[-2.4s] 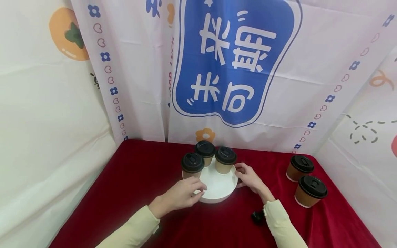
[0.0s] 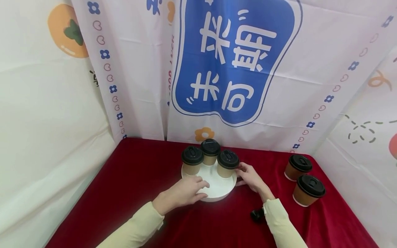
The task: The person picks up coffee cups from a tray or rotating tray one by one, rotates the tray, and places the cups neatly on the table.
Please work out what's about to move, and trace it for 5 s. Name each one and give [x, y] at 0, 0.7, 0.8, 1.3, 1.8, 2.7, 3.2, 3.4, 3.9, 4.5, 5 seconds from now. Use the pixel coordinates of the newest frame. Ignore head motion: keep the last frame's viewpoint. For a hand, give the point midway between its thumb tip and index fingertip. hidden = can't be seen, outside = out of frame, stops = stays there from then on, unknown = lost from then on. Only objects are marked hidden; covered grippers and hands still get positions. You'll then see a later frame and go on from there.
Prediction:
brown paper coffee cup with black lid: [228, 163] [228, 163] [227, 164] [229, 168] [228, 169] [228, 170] [228, 175] stops
brown paper coffee cup with black lid: [210, 152] [210, 152] [211, 152] [215, 152] [216, 153] [217, 153] [221, 154] stops
brown paper coffee cup with black lid: [192, 160] [192, 160] [193, 160] [195, 157] [196, 155] [197, 155] [201, 153] stops
left hand: [202, 192] [205, 198] [204, 199] [196, 196] [196, 196] [205, 198] [198, 197] [195, 196] [192, 189] [193, 168] [187, 156]

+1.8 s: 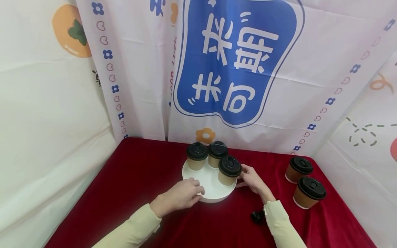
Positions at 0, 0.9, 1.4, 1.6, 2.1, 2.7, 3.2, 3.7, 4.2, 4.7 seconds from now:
brown paper coffee cup with black lid: [229, 170] [229, 171] [228, 176] stops
brown paper coffee cup with black lid: [217, 154] [218, 153] [222, 155] stops
left hand: [197, 196] [205, 199] [198, 198] [196, 196] [193, 189] [194, 168] [188, 157] [181, 155] [181, 159] [182, 161]

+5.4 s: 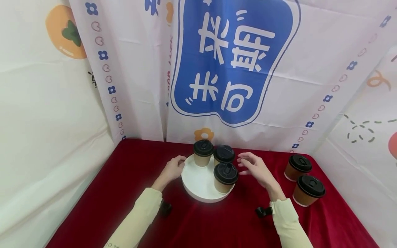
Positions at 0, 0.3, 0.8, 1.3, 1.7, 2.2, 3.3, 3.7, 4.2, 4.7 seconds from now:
brown paper coffee cup with black lid: [225, 178] [225, 178] [224, 178] [223, 178] [222, 178] [221, 178] [253, 164] [259, 164] [268, 165] [269, 165]
right hand: [233, 158] [228, 159] [218, 167] [215, 176] [214, 177] [215, 174] [251, 158] [256, 158] [263, 159] [263, 159]

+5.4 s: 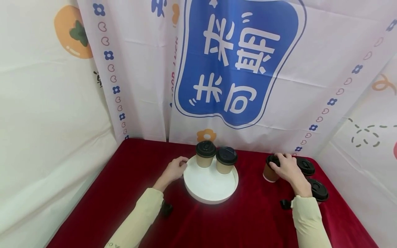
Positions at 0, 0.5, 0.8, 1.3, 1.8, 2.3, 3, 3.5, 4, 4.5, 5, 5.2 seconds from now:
left hand: [183, 162] [183, 162] [183, 162] [182, 162] [183, 162] [183, 163] [182, 163] [181, 162] [180, 159] [186, 163] [194, 175] [195, 179]
right hand: [267, 159] [261, 151] [253, 151] [238, 158] [232, 164] [229, 167] stops

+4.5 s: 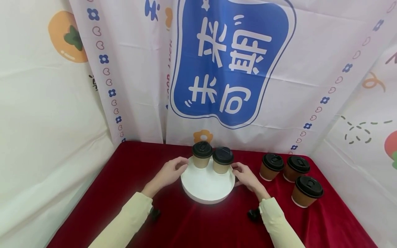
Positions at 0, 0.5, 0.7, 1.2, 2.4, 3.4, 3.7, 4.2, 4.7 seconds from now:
brown paper coffee cup with black lid: [222, 160] [222, 160] [222, 160] [222, 160] [223, 160] [226, 164] [225, 164] [226, 164] [228, 167]
brown paper coffee cup with black lid: [202, 154] [202, 154] [202, 154] [202, 154] [203, 154] [207, 154] [207, 154] [207, 154] [211, 154]
left hand: [183, 164] [190, 176] [192, 180] [195, 191] [190, 196] [192, 191] [201, 195] [199, 200] [192, 198]

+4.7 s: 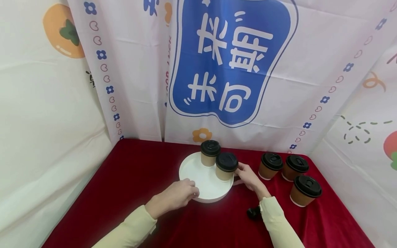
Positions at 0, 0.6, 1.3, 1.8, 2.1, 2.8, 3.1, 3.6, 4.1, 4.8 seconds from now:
brown paper coffee cup with black lid: [226, 166] [227, 167] [227, 168] [226, 174] [226, 176] stops
brown paper coffee cup with black lid: [210, 153] [211, 153] [212, 153] [218, 155] [219, 155] stops
left hand: [191, 197] [203, 190] [200, 199] [190, 196] [189, 195] [202, 200] [199, 199] [196, 186] [190, 163] [179, 153]

